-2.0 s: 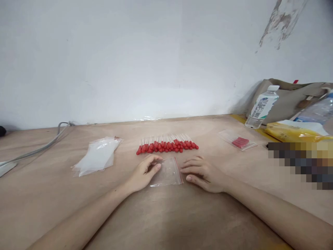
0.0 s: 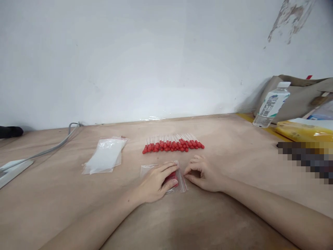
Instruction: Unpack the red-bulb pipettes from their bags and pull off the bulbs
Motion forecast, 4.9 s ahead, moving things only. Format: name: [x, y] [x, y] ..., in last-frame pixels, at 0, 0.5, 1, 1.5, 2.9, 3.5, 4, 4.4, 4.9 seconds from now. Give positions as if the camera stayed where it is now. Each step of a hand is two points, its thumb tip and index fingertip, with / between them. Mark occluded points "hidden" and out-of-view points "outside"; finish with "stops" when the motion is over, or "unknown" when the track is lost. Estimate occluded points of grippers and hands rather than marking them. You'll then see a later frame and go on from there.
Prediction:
bunch of red-bulb pipettes: hidden hidden hidden hidden hidden [174, 170] [181, 165] [204, 135] [172, 137]
left hand: [177, 181]/[181, 166] [177, 180]/[184, 170] [178, 177]/[179, 178] [166, 166]/[170, 165] [167, 183]/[169, 164] stops
right hand: [188, 176]/[185, 178] [185, 177]/[183, 179] [185, 175]/[184, 180] [185, 177]/[183, 178] [178, 185]/[173, 171] [180, 170]/[175, 170] [188, 166]/[183, 162] [212, 135]/[209, 132] [172, 139]/[169, 139]

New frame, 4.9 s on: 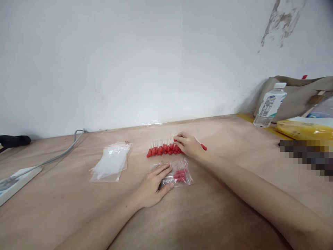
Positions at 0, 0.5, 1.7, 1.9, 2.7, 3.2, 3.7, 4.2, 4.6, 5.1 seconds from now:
clear zip bag: [172, 174] [172, 173] [174, 176] [175, 176] [175, 175] [175, 176] [175, 175] [174, 176] [175, 176] [166, 181]
bunch of red-bulb pipettes: [175, 140] [182, 143] hidden hidden hidden hidden hidden hidden hidden hidden
bunch of red-bulb pipettes: [174, 178] [174, 178] [179, 175] [184, 173] [205, 154] [181, 138] [188, 135] hidden hidden hidden
left hand: [172, 185]/[174, 167] [172, 185]/[174, 168] [174, 185]/[175, 165] [174, 185]/[176, 165] [174, 187]/[176, 168] [174, 188]/[176, 169] [173, 187]/[176, 169] [174, 187]/[176, 168] [173, 188]/[174, 169] [157, 166]/[153, 170]
right hand: [175, 141]/[172, 142] [180, 145]/[177, 140] [187, 180]/[183, 173] [191, 178]/[188, 168] [214, 146]/[209, 147] [183, 140]/[179, 139] [190, 137]/[188, 136] [188, 179]/[179, 166] [193, 196]/[178, 176] [190, 187]/[178, 166]

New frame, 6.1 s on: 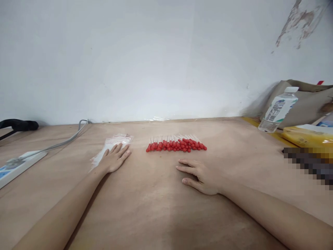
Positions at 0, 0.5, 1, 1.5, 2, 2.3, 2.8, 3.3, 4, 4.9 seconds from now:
red rubber pipette bulb: hidden hidden [148, 149] [150, 146] [158, 155] [166, 162] [167, 165] [167, 164] [169, 162] [174, 166]
clear glass pipette tube: hidden hidden [150, 141] [153, 139] [173, 153] [181, 163] [182, 165] [181, 163] [182, 163] [183, 166]
left hand: [129, 152]/[128, 145] [117, 144]/[121, 141] [157, 168]/[155, 168] [156, 144]/[153, 147] [155, 157]/[155, 155] [163, 164]/[163, 163] [164, 167]/[163, 165] [164, 167]/[166, 162] [171, 163]/[173, 161] [175, 167]/[180, 161]
right hand: [185, 182]/[177, 167] [186, 169]/[180, 157] [185, 169]/[181, 158] [185, 169]/[180, 158] [190, 163]/[189, 144] [187, 167]/[186, 154] [207, 142]/[208, 144] [206, 139]/[204, 143] [181, 166]/[178, 158] [181, 166]/[180, 169]

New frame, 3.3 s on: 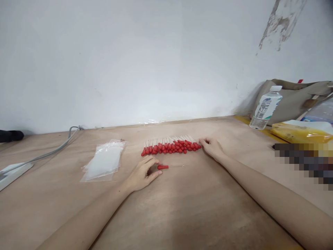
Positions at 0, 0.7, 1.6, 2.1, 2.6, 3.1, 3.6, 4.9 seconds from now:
red rubber pipette bulb: [163, 167] [165, 165] [170, 169] [168, 171] [168, 173] [165, 176] [159, 174] hidden
clear glass pipette tube: [177, 166] [177, 165] [178, 169] [178, 171] [178, 173] [176, 176] [180, 168] [169, 164]
left hand: [160, 171]/[162, 166] [167, 167]/[169, 165] [171, 171]/[176, 164] [171, 174]/[176, 170] [171, 175]/[176, 177] [167, 177]/[174, 179] [157, 176]/[160, 176] [135, 154]/[133, 148]
right hand: [200, 139]/[200, 144] [177, 169]/[174, 161] [177, 169]/[176, 171] [178, 172]/[180, 176] [176, 176]/[180, 179] [177, 178]/[177, 177] [186, 170]/[180, 166] [169, 179]/[168, 169]

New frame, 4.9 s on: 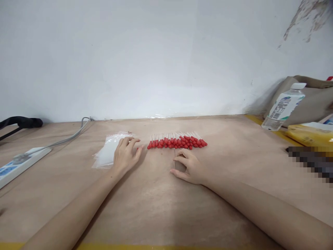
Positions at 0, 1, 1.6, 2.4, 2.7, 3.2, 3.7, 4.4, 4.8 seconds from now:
red rubber pipette bulb: [150, 146] [157, 141] [163, 165] [170, 167] [170, 166] [170, 168] [169, 171] [161, 166] [135, 143]
clear glass pipette tube: [152, 138] [163, 131] [179, 162] [179, 166] [179, 167] [179, 168] [179, 170] [182, 164] [185, 155]
left hand: [142, 146]/[140, 141] [157, 144]/[156, 144] [158, 167]/[161, 166] [173, 170]/[177, 164] [173, 170]/[178, 163] [172, 171]/[177, 166] [171, 174]/[176, 169] [162, 166]/[165, 167] [135, 145]/[136, 140]
right hand: [173, 172]/[173, 162] [181, 172]/[175, 164] [183, 171]/[180, 151] [179, 170]/[173, 165] [178, 168]/[171, 166] [178, 170]/[174, 170] [180, 173]/[177, 173] [187, 166]/[183, 164] [191, 158]/[187, 158]

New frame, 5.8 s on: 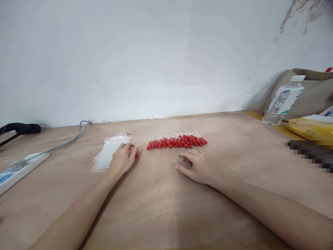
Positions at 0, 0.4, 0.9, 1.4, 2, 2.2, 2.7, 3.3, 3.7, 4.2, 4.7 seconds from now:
red rubber pipette bulb: [149, 147] [152, 145] [150, 143] [152, 157] [161, 165] [165, 166] [170, 168] [173, 168] [174, 170] [172, 174] [127, 144]
clear glass pipette tube: [151, 138] [153, 137] [153, 135] [164, 145] [176, 165] [179, 166] [180, 167] [182, 168] [183, 171] [183, 174] [185, 156]
left hand: [137, 147]/[135, 148] [161, 142]/[156, 144] [156, 138]/[155, 143] [151, 159]/[150, 162] [159, 168]/[158, 166] [162, 169]/[162, 167] [173, 170]/[177, 165] [174, 172]/[179, 166] [176, 174]/[181, 171] [175, 178]/[179, 176] [133, 142]/[134, 142]
right hand: [178, 167]/[178, 157] [181, 165]/[181, 158] [179, 174]/[179, 158] [179, 171]/[180, 157] [182, 173]/[178, 157] [182, 168]/[178, 164] [181, 172]/[178, 166] [180, 172]/[175, 167] [183, 173]/[179, 175] [186, 178]/[179, 175] [192, 159]/[185, 154]

